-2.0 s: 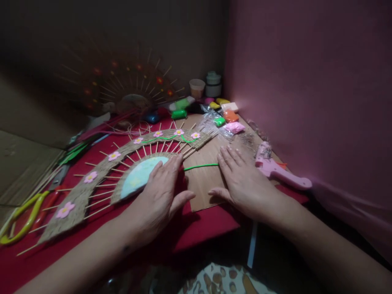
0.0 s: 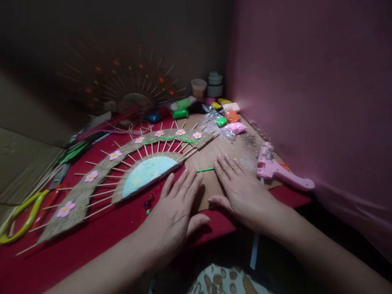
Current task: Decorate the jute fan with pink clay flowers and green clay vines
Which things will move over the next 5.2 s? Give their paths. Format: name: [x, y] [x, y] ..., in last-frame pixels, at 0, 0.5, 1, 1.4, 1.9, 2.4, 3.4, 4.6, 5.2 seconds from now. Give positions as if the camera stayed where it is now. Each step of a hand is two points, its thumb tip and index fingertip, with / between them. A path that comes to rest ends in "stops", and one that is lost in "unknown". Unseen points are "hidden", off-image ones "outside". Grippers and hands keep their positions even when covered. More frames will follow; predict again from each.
thin green clay strand: [205, 170] [211, 169] [210, 169] [204, 171] [203, 169] [187, 171] [208, 163] [205, 168] [204, 167]
left hand: [209, 211]/[202, 173] [216, 206]/[205, 169] [210, 209]/[202, 173] [206, 201]/[197, 163] [210, 202]/[200, 166] [220, 210]/[209, 171] [206, 199]/[198, 165] [197, 199]/[193, 167] [183, 174]/[184, 161]

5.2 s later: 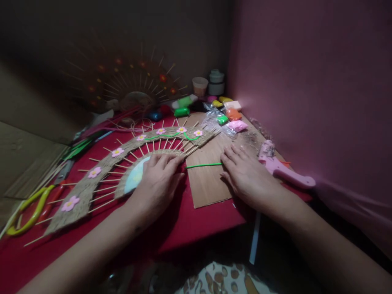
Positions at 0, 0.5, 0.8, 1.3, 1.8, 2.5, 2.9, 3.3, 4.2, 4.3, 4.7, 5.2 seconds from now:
thin green clay strand: [205, 165] [208, 166] [209, 167] [209, 170] [195, 176] [122, 177] [109, 157] [120, 156] [123, 155] stops
left hand: [183, 171]/[185, 159] [192, 164]/[189, 168] [192, 166]/[191, 172] [193, 172]/[194, 173] [174, 176]/[178, 177] [101, 183]/[108, 181] [86, 163]/[95, 162] [104, 157]/[110, 159] [105, 159]/[115, 158] [106, 160]/[116, 158] stops
right hand: [222, 172]/[221, 155] [225, 161]/[223, 165] [228, 162]/[226, 168] [224, 165]/[228, 174] [210, 165]/[212, 172] [139, 160]/[134, 165] [123, 144]/[117, 148] [130, 145]/[123, 148] [134, 145]/[128, 145] [135, 145]/[128, 144] [135, 142]/[129, 144] [135, 140]/[127, 140]

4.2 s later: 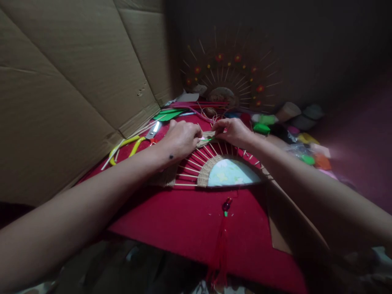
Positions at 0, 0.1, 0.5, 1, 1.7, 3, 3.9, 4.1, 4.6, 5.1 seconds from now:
thin green clay strand: [206, 140] [207, 141] [208, 141] [209, 141] [209, 142] [202, 144] [200, 144] stops
left hand: [198, 138]/[201, 140] [198, 139]/[201, 140] [198, 139]/[201, 141] [200, 139]/[201, 140] [198, 140]/[201, 141] [199, 139]/[197, 141] [200, 144]/[194, 144] [199, 144]/[194, 145] [199, 145]/[195, 148] [198, 144]/[198, 145]
right hand: [217, 137]/[212, 133] [218, 137]/[212, 133] [220, 135]/[214, 134] [222, 133]/[216, 130] [225, 132]/[217, 130] [208, 140]/[205, 143] [207, 139]/[204, 141] [207, 139]/[204, 140] [207, 140]/[204, 139] [204, 140]/[203, 139]

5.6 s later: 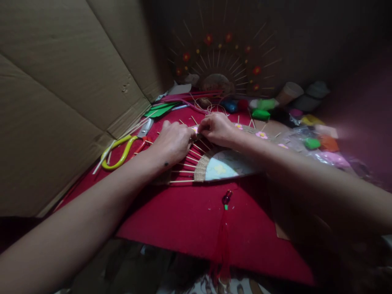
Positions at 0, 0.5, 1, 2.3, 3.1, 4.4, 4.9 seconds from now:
left hand: [194, 139]/[192, 141] [193, 140]/[192, 142] [188, 140]/[187, 141] [180, 137]/[181, 138] [184, 142]/[182, 148] [190, 142]/[189, 142] [195, 147]/[193, 143]
right hand: [205, 131]/[197, 133] [206, 134]/[197, 138] [209, 132]/[199, 137] [197, 139]/[191, 146] [198, 143]/[188, 145] [205, 138]/[193, 141] [203, 141]/[196, 144]

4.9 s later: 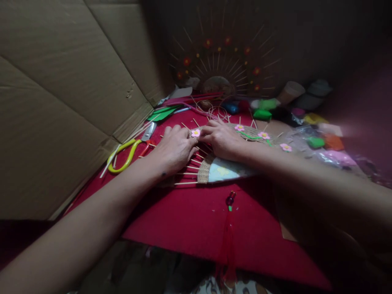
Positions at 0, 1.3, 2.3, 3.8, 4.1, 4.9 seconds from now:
thin green clay strand: [198, 140] [206, 133] [211, 131] [208, 134] [212, 131] [186, 140]
left hand: [198, 149]/[195, 145] [206, 146]/[202, 133] [216, 146]/[211, 134] [210, 129]/[203, 127] [214, 139]/[208, 132] [233, 132]/[224, 122]
right hand: [205, 143]/[198, 146] [216, 134]/[203, 133] [222, 132]/[213, 132] [244, 125]/[228, 128] [293, 132]/[269, 136] outside

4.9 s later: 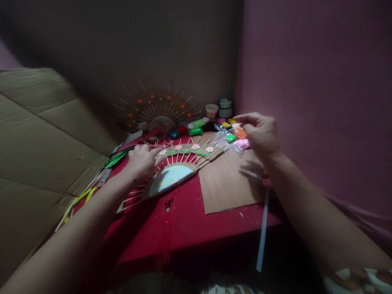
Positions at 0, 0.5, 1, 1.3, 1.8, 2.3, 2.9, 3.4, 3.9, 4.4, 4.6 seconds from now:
green clay in clear plastic bag: [230, 138] [230, 138] [230, 139] [229, 147] [197, 157] [196, 163] [194, 167] [196, 167] [199, 171] [202, 174] [202, 173]
left hand: [165, 157]/[161, 151] [220, 139]/[218, 136] [228, 125]/[224, 123] [220, 136]/[221, 138] [184, 156]/[187, 152] [186, 164]/[189, 161] [188, 165]/[188, 169] [177, 166]/[176, 165] [189, 172]/[189, 179] [193, 178]/[194, 182] [191, 177]/[192, 182]
right hand: [244, 126]/[233, 121] [253, 128]/[242, 119] [244, 133]/[233, 124] [221, 150]/[224, 134] [188, 163]/[187, 156] [193, 166]/[186, 156] [196, 170]/[182, 154] [191, 172]/[184, 159] [193, 176]/[186, 154] [195, 177]/[181, 155] [193, 178]/[182, 157]

